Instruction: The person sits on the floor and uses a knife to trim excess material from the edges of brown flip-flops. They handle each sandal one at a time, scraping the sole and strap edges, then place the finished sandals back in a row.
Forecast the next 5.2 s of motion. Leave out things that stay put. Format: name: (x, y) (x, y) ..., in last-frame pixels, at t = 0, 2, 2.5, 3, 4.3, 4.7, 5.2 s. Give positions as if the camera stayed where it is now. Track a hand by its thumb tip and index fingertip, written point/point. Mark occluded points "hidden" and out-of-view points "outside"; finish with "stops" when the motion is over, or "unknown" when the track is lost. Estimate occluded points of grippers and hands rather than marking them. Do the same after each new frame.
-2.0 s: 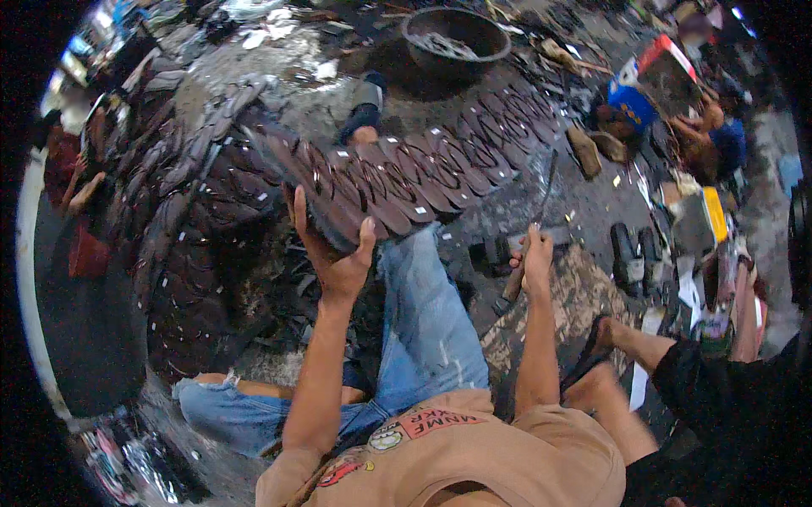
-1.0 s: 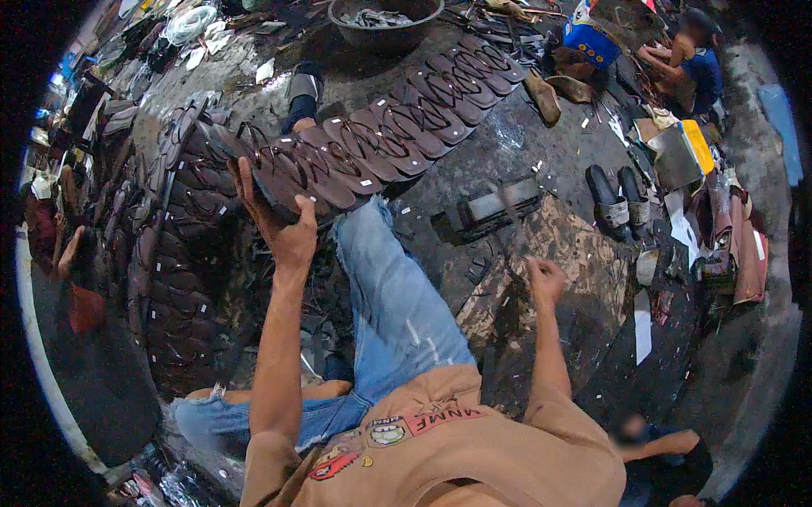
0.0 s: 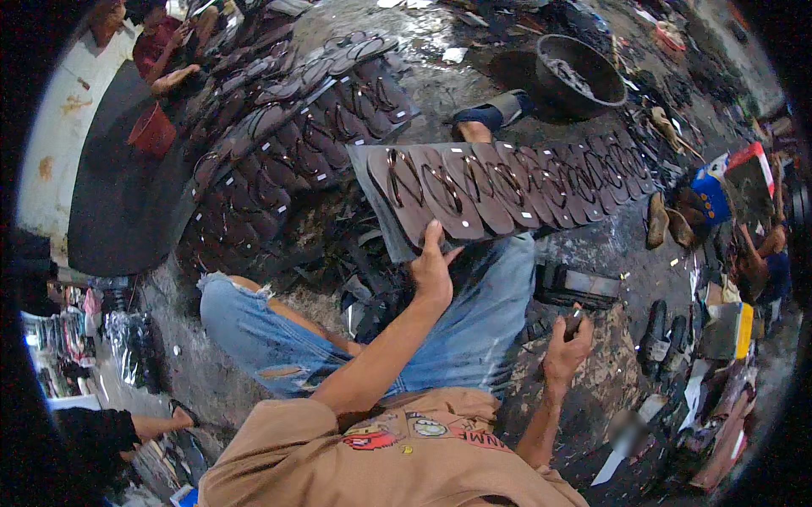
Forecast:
long knife: (575, 319) (472, 273) (415, 291) hidden (370, 165) (367, 169) (390, 365)
sheet of brown flip-flops: (507, 188) (509, 194) (493, 191) (487, 191) (512, 185) stops
brown flip-flop: (402, 194) (386, 210) (374, 209) (371, 211) (338, 256) (345, 315) (328, 363)
brown flip-flop: (444, 193) (426, 202) (415, 203) (412, 206) (414, 218) stops
brown flip-flop: (481, 190) (468, 198) (454, 198) (451, 200) stops
left hand: (433, 222)/(434, 221) (398, 231)/(401, 247) (380, 224)/(388, 248) (380, 230)/(383, 245) (355, 295)/(359, 302) (303, 252)/(312, 243) (273, 308)/(296, 300)
right hand: (566, 322)/(582, 308) (462, 318)/(459, 314) (413, 306)/(417, 315) (387, 275)/(396, 274) (356, 200)/(345, 211) (371, 251)/(366, 244) (439, 407)/(438, 398)

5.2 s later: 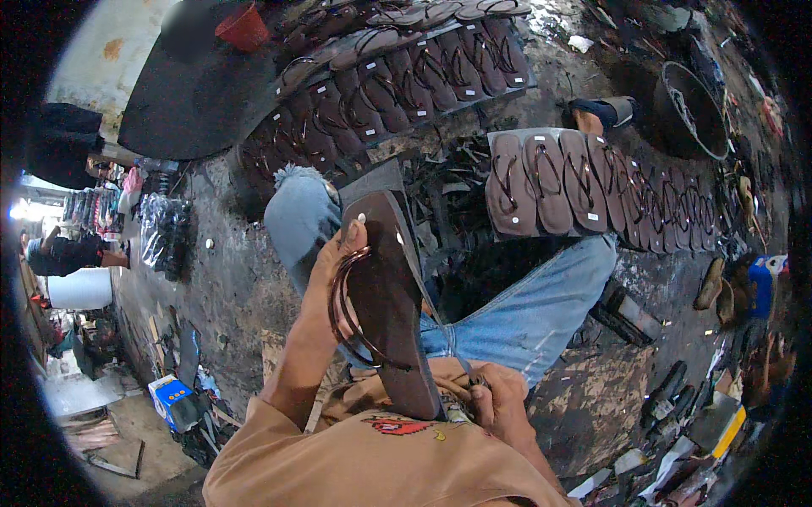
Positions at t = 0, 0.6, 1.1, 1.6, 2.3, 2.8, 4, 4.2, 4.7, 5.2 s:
long knife: (441, 323) (443, 332) (445, 340) (383, 298) (461, 309) (445, 235) (477, 119) (473, 218) (412, 243) (373, 172)
brown flip-flop: (387, 302) (396, 286) (381, 343) (397, 374) (372, 212) (389, 230) (395, 264) (358, 291) (365, 306) (422, 368)
left hand: (350, 225)/(374, 224) (393, 231)/(391, 212) (398, 333)/(400, 302) (412, 377)/(410, 350) (394, 248)/(406, 231) (407, 291)/(407, 267) (388, 253)/(375, 224) (358, 210)/(376, 204) (369, 247)/(373, 235) (461, 329)/(468, 299)
right hand: (475, 383)/(475, 372) (438, 209)/(439, 218) (500, 390)/(497, 372) (460, 330)/(456, 323) (492, 364)/(494, 357) (453, 247)/(455, 250) (427, 196)/(421, 192) (471, 276)/(463, 264) (477, 279)/(487, 274) (422, 190)/(425, 204)

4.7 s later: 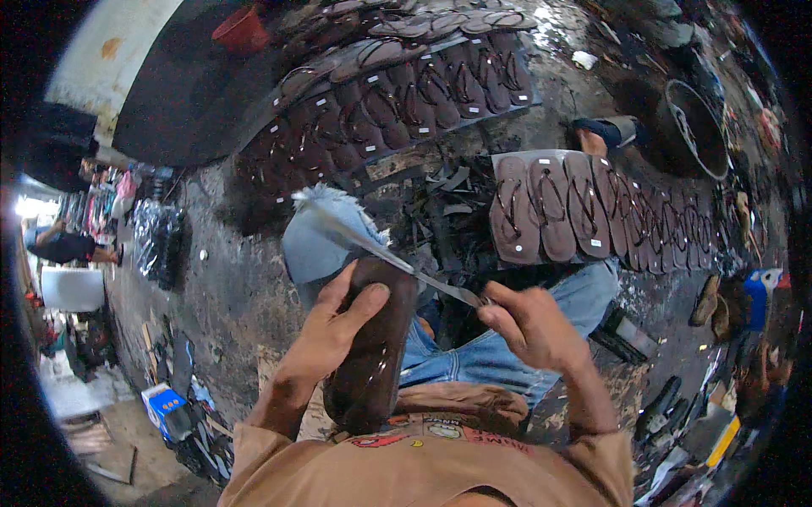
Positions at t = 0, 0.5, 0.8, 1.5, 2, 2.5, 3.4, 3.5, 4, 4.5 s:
long knife: (419, 275) (380, 202) (559, 202) (465, 284) (596, 252) (598, 306) (483, 249) (488, 241) (515, 189) (549, 118)
sheet of brown flip-flops: (614, 212) (614, 212) (614, 212) (614, 212) (614, 212) (618, 216) (587, 205) (586, 204) (578, 205) (599, 209)
brown flip-flop: (372, 342) (431, 407) (362, 159) (384, 221) (382, 91) hidden hidden hidden hidden hidden
brown flip-flop: (515, 210) (515, 210) (515, 210) (515, 210) (515, 210) (529, 200) (487, 178) (487, 179) (478, 183) (452, 215)
brown flip-flop: (552, 208) (552, 208) (552, 208) (552, 208) (552, 208) (563, 205) (521, 187) (519, 188) (508, 192) (510, 221)
left hand: (377, 284)/(379, 268) (471, 372)/(477, 338) (399, 222)/(392, 194) (416, 266)/(417, 243) (384, 170)/(392, 137) (539, 227)/(501, 209) (486, 197)/(475, 196) (488, 199)/(474, 196) (478, 206)/(463, 197) (438, 305)/(414, 262)
right hand: (484, 315)/(493, 307) (432, 224)/(433, 235) (549, 253)/(528, 257) (508, 338)/(517, 327) (584, 294)/(556, 303) (595, 317)/(580, 313) (482, 253)/(487, 257) (479, 247)/(485, 249) (449, 223)/(456, 210) (501, 152)/(471, 165)

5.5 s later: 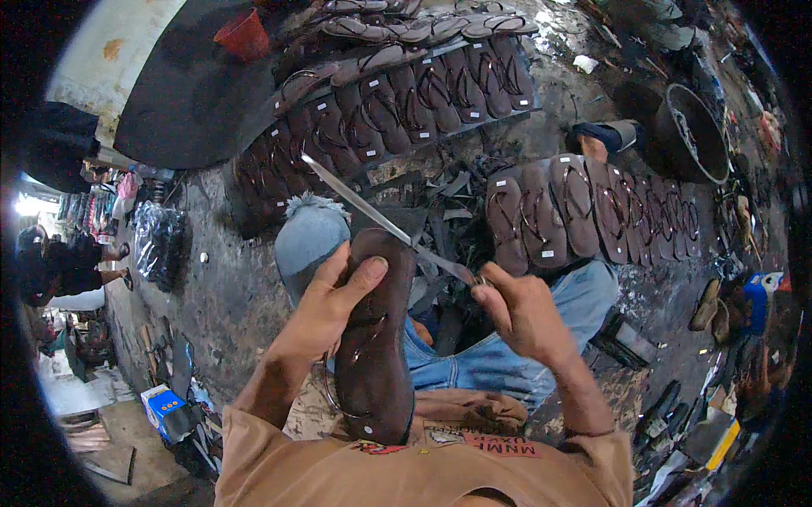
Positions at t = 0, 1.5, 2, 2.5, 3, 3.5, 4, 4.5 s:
long knife: (409, 241) (428, 277) (417, 261) (450, 256) (490, 250) (410, 276) (424, 320) (388, 332)
brown flip-flop: (376, 336) (430, 266) (415, 273) (414, 284) (398, 369) (409, 355) (398, 382) (433, 424)
left hand: (380, 257)/(382, 245) (417, 301)/(407, 276) (404, 310)/(405, 282) (393, 310)/(407, 298) (344, 237)/(369, 241) (374, 276)/(379, 263) (401, 361)/(398, 317) (437, 427)/(437, 400)
right hand: (476, 294)/(483, 282) (490, 332)/(495, 321) (466, 315)/(471, 311) (430, 207)/(433, 203) (487, 325)/(473, 317) (457, 340)/(465, 331) (496, 370)/(495, 361) (460, 369)/(464, 360)

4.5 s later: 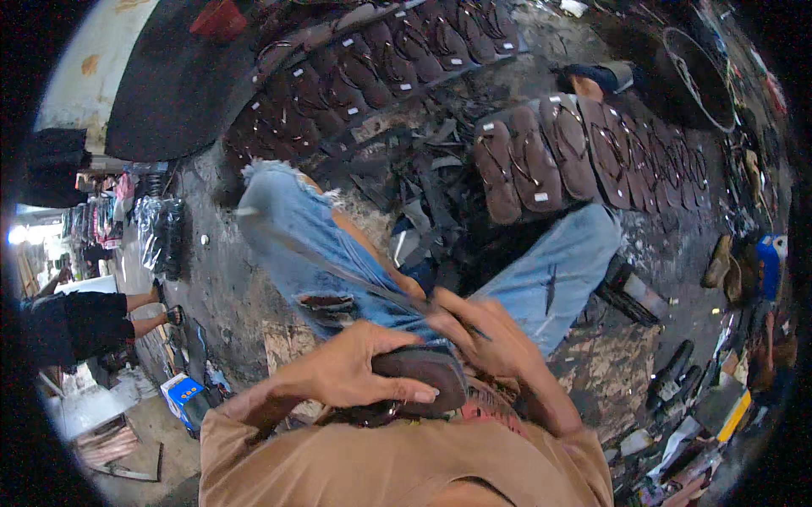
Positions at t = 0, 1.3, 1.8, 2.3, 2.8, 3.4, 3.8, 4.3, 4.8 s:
long knife: (368, 285) hidden (647, 257) (538, 229) (469, 222) (451, 143) (441, 105) (537, 102) (332, 121)
sheet of brown flip-flops: (590, 152) (590, 152) (596, 152) (571, 128) (575, 131) (566, 143) (589, 149) stops
brown flip-flop: (400, 384) (391, 229) hidden hidden hidden hidden hidden hidden hidden
brown flip-flop: (497, 172) (497, 172) (497, 172) (449, 115) (471, 110) (462, 122) (444, 126) (455, 198) (413, 313)
left hand: (417, 388)/(419, 358) (406, 299)/(398, 253) (517, 183)/(487, 191) (455, 128)/(444, 140) (453, 122)/(451, 133) (452, 139)/(454, 153) (401, 153)/(416, 172) (373, 174)/(387, 159) (384, 198)/(414, 210)
right hand: (446, 323)/(452, 314) (466, 210)/(456, 221) (634, 282)/(604, 280) (521, 273)/(516, 269) (466, 236)/(466, 247) (442, 191)/(458, 168) (437, 138)/(433, 154) (455, 179)/(462, 171) (422, 227)/(427, 168)

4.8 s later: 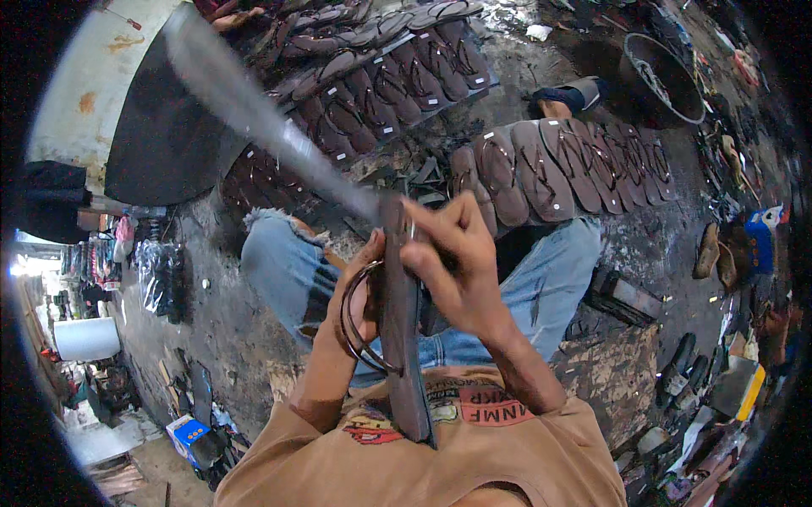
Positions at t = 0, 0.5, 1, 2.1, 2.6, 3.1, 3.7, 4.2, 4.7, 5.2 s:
long knife: (324, 171) (477, 237) (401, 291) (393, 339) (519, 221) (425, 289) (327, 200) (416, 152) (419, 288) (514, 171)
brown flip-flop: (401, 323) (351, 309) (365, 321) (391, 393) (339, 220) (348, 249) (348, 264) (370, 298) (370, 336) (348, 160)
left hand: (372, 234)/(400, 244) (302, 229)/(323, 215) (331, 256)/(338, 239) (414, 390)/(417, 360) (366, 262)/(372, 235) (382, 292)/(381, 270) (383, 326)/(381, 291) (357, 259)/(349, 225) (356, 269)/(363, 252) (351, 252)/(350, 214)
right hand: (405, 255)/(405, 205) (477, 296)/(466, 292) (450, 340)/(457, 333) (482, 372)/(484, 360) (512, 282)/(496, 287) (473, 335)/(481, 330) (370, 228)/(375, 229) (396, 230)/(393, 220) (472, 336)/(477, 326) (516, 196)/(497, 203)

